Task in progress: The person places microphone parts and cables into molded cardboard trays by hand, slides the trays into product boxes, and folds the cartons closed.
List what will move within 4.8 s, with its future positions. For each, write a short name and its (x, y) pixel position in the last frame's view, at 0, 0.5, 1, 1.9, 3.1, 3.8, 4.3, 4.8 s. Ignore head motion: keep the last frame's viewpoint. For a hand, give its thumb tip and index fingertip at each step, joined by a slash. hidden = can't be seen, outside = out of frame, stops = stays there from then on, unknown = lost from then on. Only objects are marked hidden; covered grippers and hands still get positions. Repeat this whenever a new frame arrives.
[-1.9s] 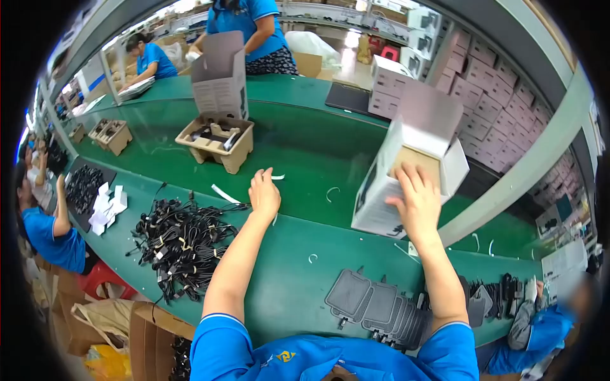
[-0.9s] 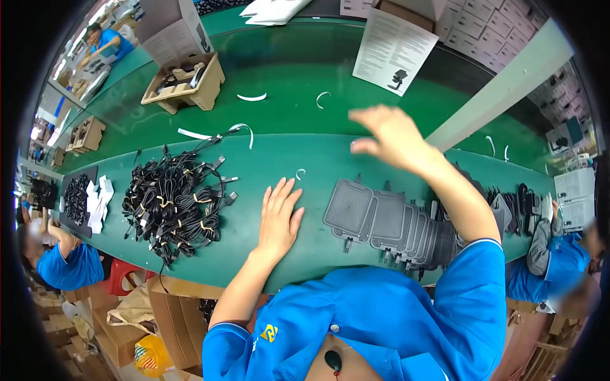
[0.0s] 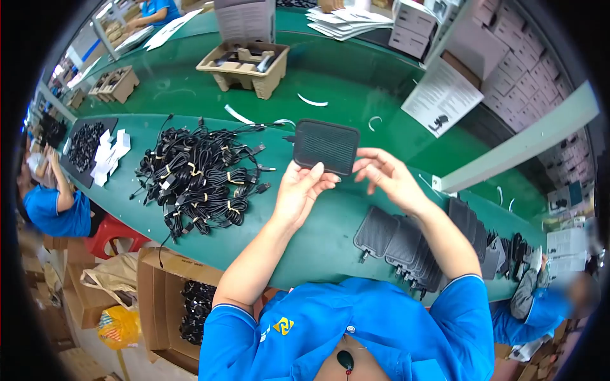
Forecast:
black pop filter: (326, 148) (277, 39) (274, 41) (289, 53) (289, 53) (289, 53) (325, 66) (351, 73)
molded cardboard tray: (244, 67) (244, 67) (244, 67) (244, 67) (244, 67) (244, 67) (313, 73) (381, 96)
coiled black cable: hidden hidden hidden hidden (272, 113) (322, 108) (388, 85) (360, 85)
left hand: (322, 165)/(323, 159) (328, 183)/(326, 170) (323, 178)/(321, 163) (328, 182)/(329, 173) (283, 157)/(294, 129) (290, 94)/(291, 100) (271, 64)/(268, 64) (351, 98)/(340, 89)
right hand: (367, 166)/(355, 157) (283, 23)/(279, 14) (276, 28)/(271, 27) (265, 100)/(256, 93) (259, 88)/(261, 99) (317, 117)/(322, 101) (382, 86)/(384, 86) (364, 75)/(371, 73)

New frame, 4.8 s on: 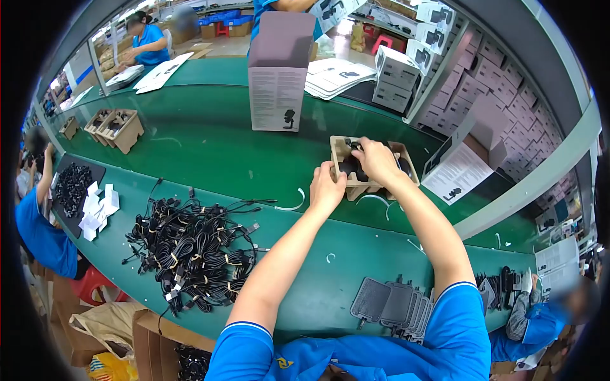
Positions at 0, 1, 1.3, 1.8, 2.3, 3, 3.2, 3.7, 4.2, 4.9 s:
black pop filter: (338, 139) (393, 157) (394, 158) (397, 160) (401, 159) (391, 163) (394, 166) (383, 167) (405, 156) (392, 175)
molded cardboard tray: (372, 170) (386, 169) (387, 169) (387, 171) (387, 170) (376, 173) (379, 176) (369, 177) (376, 163) (381, 186)
coiled black cable: (352, 162) (355, 163) (353, 160) (360, 172) (369, 160) (368, 168) (370, 170) (358, 170) (387, 148) hidden
white product box with teal lid: (278, 84) (278, 84) (278, 84) (278, 84) (278, 84) (278, 84) (299, 88) (303, 103) (339, 104) (336, 158)
left hand: (342, 174)/(331, 164) (356, 178)/(343, 168) (360, 179)/(345, 170) (367, 186)/(351, 165) (372, 193)/(380, 173) (315, 70)/(302, 47) (297, 56)/(282, 52) (304, 89)/(294, 94) (357, 145)/(351, 145) (416, 228)/(430, 189)
right hand: (356, 152)/(362, 148) (349, 146)/(354, 152) (351, 154)/(358, 155) (357, 161)/(361, 157) (377, 165)/(372, 164) (425, 170)/(429, 176) (427, 171)/(431, 178) (419, 190)/(420, 187) (447, 199)/(439, 197) (424, 205)/(426, 203)

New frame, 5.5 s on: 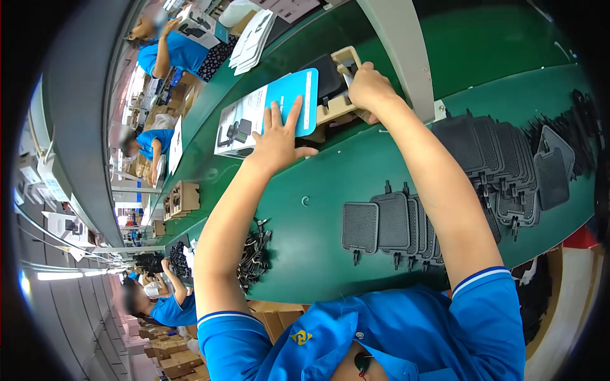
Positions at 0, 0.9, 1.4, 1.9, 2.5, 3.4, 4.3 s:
molded cardboard tray: (334, 90) (318, 91) (328, 89) hidden hidden hidden hidden
white product box with teal lid: (257, 119) (263, 133) (273, 127) (287, 116) (286, 83) (283, 92) (280, 100)
left hand: (315, 146)/(300, 98) (240, 114)/(251, 111) (220, 136)/(218, 145) (224, 125)/(230, 133) (233, 127)/(252, 121) (156, 134)/(127, 138) (167, 118)/(155, 123)
right hand: (355, 85)/(369, 76) (355, 78)/(369, 66) (347, 86)/(358, 74) (300, 121)/(306, 115) (239, 61)/(239, 59) (197, 112)/(205, 105) (172, 118)/(157, 110)

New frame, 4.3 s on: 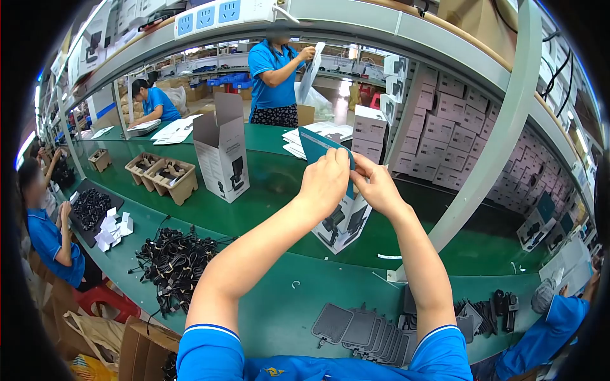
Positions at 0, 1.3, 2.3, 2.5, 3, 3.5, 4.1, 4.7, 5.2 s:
white product box with teal lid: (340, 211) (349, 201) (377, 200) (382, 200) (388, 204) (386, 202) (395, 203) (393, 205) (400, 210)
white paper strip: hidden (330, 149) (274, 210) stops
left hand: (345, 168)/(340, 161) (326, 152)/(322, 155) (379, 191)/(370, 191) (381, 189)/(374, 189) (387, 190)/(385, 186) (385, 195)/(381, 189) (391, 198)/(393, 193) (370, 180)/(368, 180) (387, 198)/(388, 194)
right hand: (352, 174)/(344, 155) (380, 186)/(381, 162) (376, 156)/(379, 158) (383, 157)/(385, 161) (391, 158)/(390, 157) (388, 161)/(387, 162) (396, 163)/(395, 164) (400, 163)/(399, 164) (400, 166)/(399, 167)

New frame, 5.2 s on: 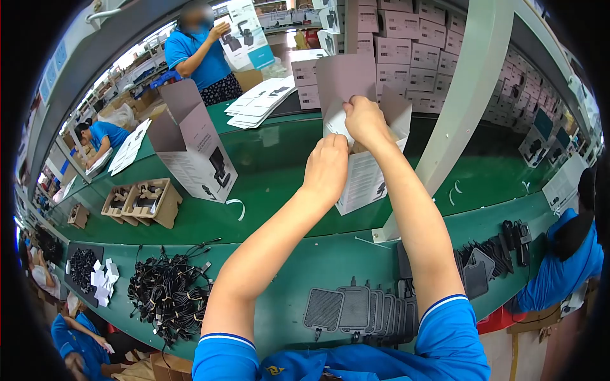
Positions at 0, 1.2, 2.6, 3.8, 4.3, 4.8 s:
white product box with teal lid: (362, 162) (359, 163) (303, 159) (315, 159) (314, 151) (357, 144)
left hand: (341, 153)/(341, 147) (282, 153)/(286, 119) (266, 156)/(256, 145) (265, 150)/(266, 151) (242, 213)/(242, 199) (252, 217)/(254, 204)
right hand: (348, 107)/(348, 108) (363, 125)/(358, 126) (260, 135)/(247, 107) (278, 121)/(276, 121) (287, 105)/(291, 104) (366, 100)/(364, 98)

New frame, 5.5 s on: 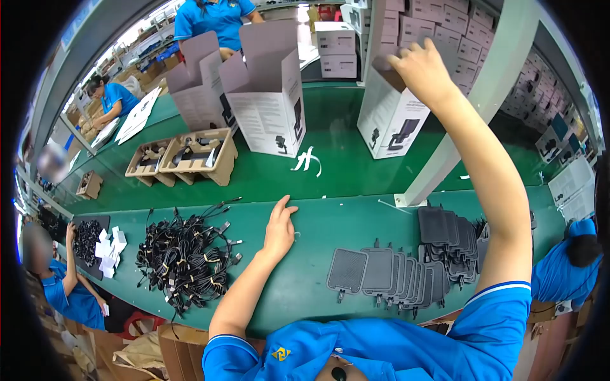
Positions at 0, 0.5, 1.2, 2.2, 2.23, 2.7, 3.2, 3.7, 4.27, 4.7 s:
white product box with teal lid: (394, 114) (408, 117) stops
black pop filter: (347, 270) (347, 270) (347, 270) (273, 204) (269, 203) (226, 128) (232, 133) (197, 170) stops
left hand: (287, 219)/(294, 208) (288, 225)/(293, 213) (293, 229)/(299, 222) (270, 224)/(283, 214) (270, 223)/(280, 213) (276, 228)/(263, 213) (276, 229)/(265, 214) (279, 229)/(272, 216) (285, 224)/(286, 217) (284, 224)/(281, 212)
right hand: (404, 65)/(398, 63) outside (372, 241)/(359, 219) (284, 200)/(286, 182) (278, 195)/(280, 178) (230, 115)/(238, 103) (230, 121)/(239, 113) (181, 203)/(173, 200) (153, 254)/(148, 247) (162, 247)/(151, 244)

